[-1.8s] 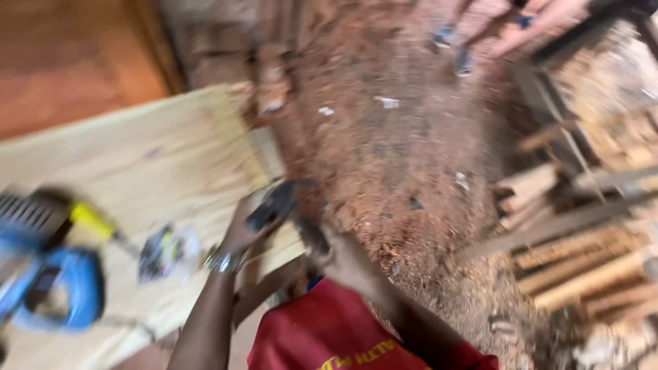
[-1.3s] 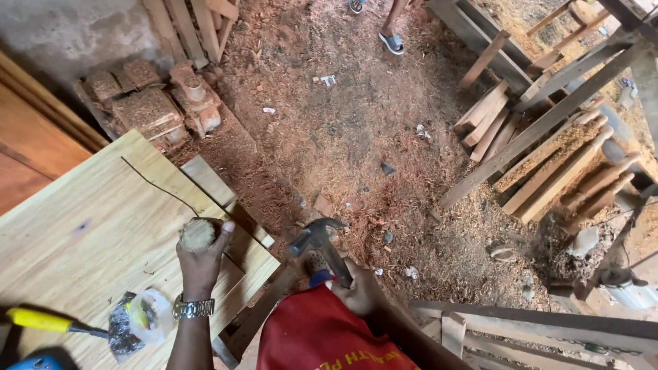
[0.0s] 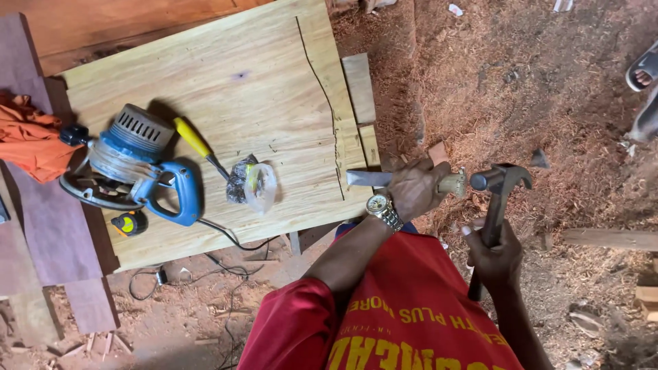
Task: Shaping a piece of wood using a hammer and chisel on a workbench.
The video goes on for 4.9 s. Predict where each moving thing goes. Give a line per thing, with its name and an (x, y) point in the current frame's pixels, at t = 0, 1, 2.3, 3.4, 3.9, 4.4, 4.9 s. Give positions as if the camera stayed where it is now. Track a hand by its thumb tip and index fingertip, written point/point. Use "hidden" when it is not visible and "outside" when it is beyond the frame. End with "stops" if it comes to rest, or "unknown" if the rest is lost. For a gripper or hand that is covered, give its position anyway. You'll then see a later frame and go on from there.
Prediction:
claw hammer: (495, 214) (498, 200) (474, 210) (458, 218) (456, 225) (452, 227) (447, 218)
wide chisel with wooden handle: (406, 181) (396, 180) (392, 184) (344, 130) stops
left hand: (443, 194)/(444, 174) (432, 181)/(434, 153) (426, 184)/(427, 172) (362, 161)/(363, 129) (359, 157)/(361, 131) (359, 153)/(357, 127) (359, 156)/(356, 129)
right hand: (466, 230)/(475, 226) (472, 220)/(478, 215) (456, 234)/(458, 227) (424, 235)/(437, 225) (423, 242)/(436, 232) (420, 245)/(434, 234) (416, 238)/(431, 229)

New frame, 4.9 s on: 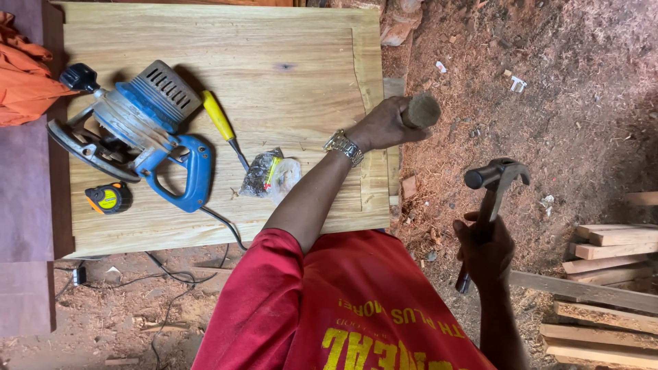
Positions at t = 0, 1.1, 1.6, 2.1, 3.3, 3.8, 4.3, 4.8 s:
claw hammer: (489, 208) (450, 151) (564, 170) (587, 173) (506, 159) (433, 152) (471, 220) (462, 223)
wide chisel with wooden handle: (415, 113) (405, 121) (410, 123) (405, 125) (400, 135) (393, 124) (403, 95) (379, 141)
left hand: (429, 140)/(422, 121) (423, 147)/(421, 122) (421, 149)/(422, 116) (417, 151)/(419, 120) (413, 157)/(413, 121) (408, 155)/(404, 109) (433, 109)/(421, 97) (401, 154)/(397, 133)
right hand: (458, 224)/(470, 218) (441, 181)/(459, 175) (480, 158)/(487, 160) (516, 158)/(527, 159) (470, 179)/(484, 177) (436, 186)/(442, 174) (448, 231)/(462, 223) (439, 236)/(448, 232)

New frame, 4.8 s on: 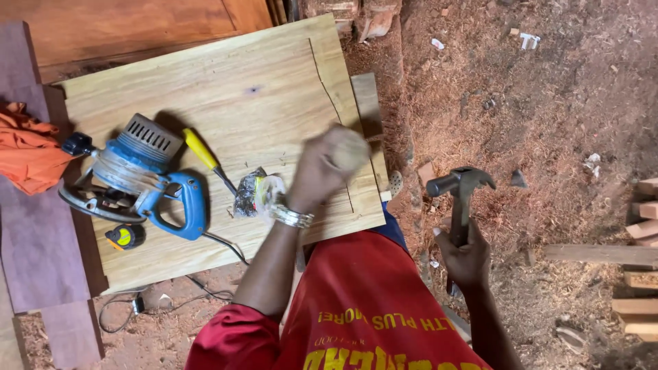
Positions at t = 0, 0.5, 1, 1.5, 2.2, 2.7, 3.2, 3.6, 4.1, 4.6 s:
claw hammer: (461, 214) (510, 228) (508, 202) (481, 185) (470, 192) (475, 180) (478, 184) (474, 180) (473, 178) (474, 191)
wide chisel with wooden handle: (344, 154) (412, 160) (409, 154) (408, 156) (409, 158) (386, 114) (378, 126) (377, 127) (375, 127) (382, 171)
left hand: (369, 163)/(361, 142) (448, 175)/(454, 162) (442, 163)/(445, 146) (441, 164)/(445, 148) (438, 164)/(440, 152) (413, 136)/(406, 106) (401, 148)/(392, 114) (397, 150)/(389, 112) (398, 149)/(391, 115) (398, 199)/(395, 164)
right hand: (439, 232)/(448, 225) (477, 235)/(485, 232) (478, 211)/(484, 206) (461, 203)/(464, 197) (456, 210)/(459, 206) (448, 201)/(452, 198) (447, 210)/(455, 205) (443, 207)/(454, 197) (443, 207)/(454, 197) (444, 213)/(456, 206)

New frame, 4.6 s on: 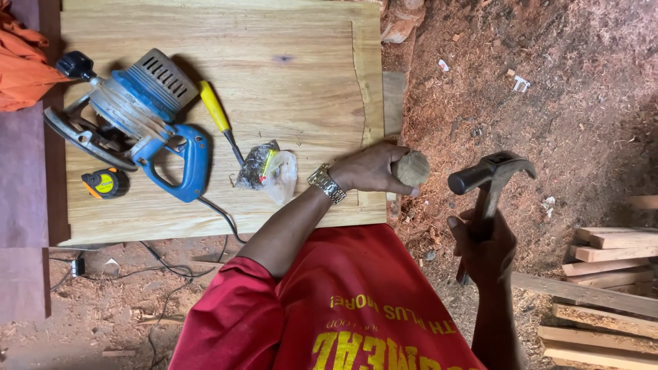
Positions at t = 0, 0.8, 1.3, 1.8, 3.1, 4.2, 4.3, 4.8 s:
claw hammer: (485, 206) (480, 214) (480, 215) (478, 217) (465, 205) (442, 199) (429, 197) (477, 210)
wide chisel with wooden handle: (405, 169) (396, 168) (397, 167) (395, 161) (396, 166) (396, 168) (391, 164) (399, 170)
left hand: (417, 197)/(415, 166) (408, 197)/(410, 165) (409, 196)/(412, 162) (408, 190)/(409, 158) (403, 190)/(409, 157) (403, 192)/(408, 155) (404, 191)/(412, 165) (403, 195)/(411, 161)
right hand: (453, 220)/(464, 216) (451, 229)/(460, 227) (452, 230)/(460, 229) (450, 231)/(457, 231) (438, 221)/(450, 217) (437, 226)/(446, 220) (427, 229)/(437, 225) (430, 228)/(437, 223)

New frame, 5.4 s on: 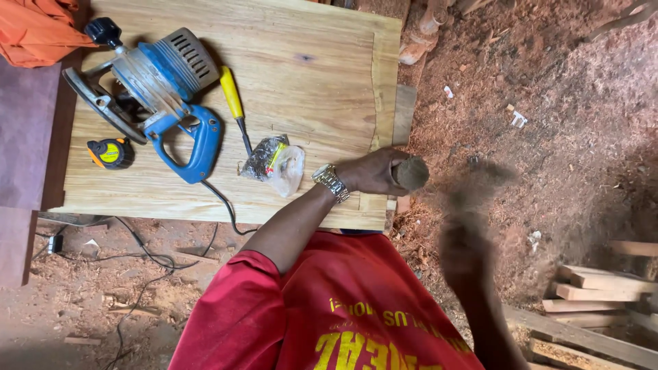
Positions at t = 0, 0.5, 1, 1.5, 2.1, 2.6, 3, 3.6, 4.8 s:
claw hammer: (468, 206) (578, 291) (591, 276) (451, 211) (487, 235) (479, 234) (482, 233) (486, 232) (510, 195)
wide chisel with wooden handle: (405, 174) (402, 174) (401, 174) (391, 149) (379, 109) (395, 112) (425, 123) (426, 122) (421, 128)
left hand: (407, 198)/(419, 165) (404, 200)/(415, 164) (403, 202)/(411, 168) (411, 169)/(407, 144) (411, 125)/(401, 105) (413, 137)/(412, 105) (437, 150)/(435, 126) (440, 148)/(437, 129) (431, 154)/(434, 128)
right hand: (452, 233)/(456, 236) (560, 260)/(532, 272) (492, 235)/(507, 226) (433, 235)/(447, 234) (454, 246)/(467, 242) (449, 247)/(461, 242) (451, 247)/(464, 242) (453, 247)/(466, 241) (477, 214)/(491, 208)

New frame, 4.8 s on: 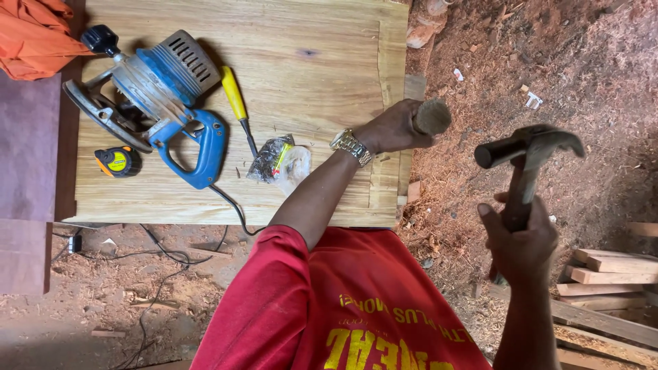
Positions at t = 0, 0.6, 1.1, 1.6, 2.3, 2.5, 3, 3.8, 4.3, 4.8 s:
claw hammer: (520, 187) (470, 150) (464, 156) (502, 164) (570, 178) (450, 167) (468, 195) (472, 238) (475, 234) (476, 218)
wide chisel with wooden handle: (426, 119) (423, 122) (423, 123) (417, 126) (416, 131) (410, 136) (429, 114) (385, 98) (338, 119) (338, 119)
left hand: (437, 145)/(440, 118) (433, 149)/(432, 125) (429, 154)/(437, 116) (428, 156)/(434, 121) (423, 162)/(426, 125) (420, 163)/(423, 131) (439, 129)/(432, 104) (381, 113)/(379, 89) (356, 146)/(370, 139) (266, 98)/(238, 78)
right hand: (485, 207)/(500, 201) (459, 188)/(479, 184) (466, 178)/(475, 168) unknown

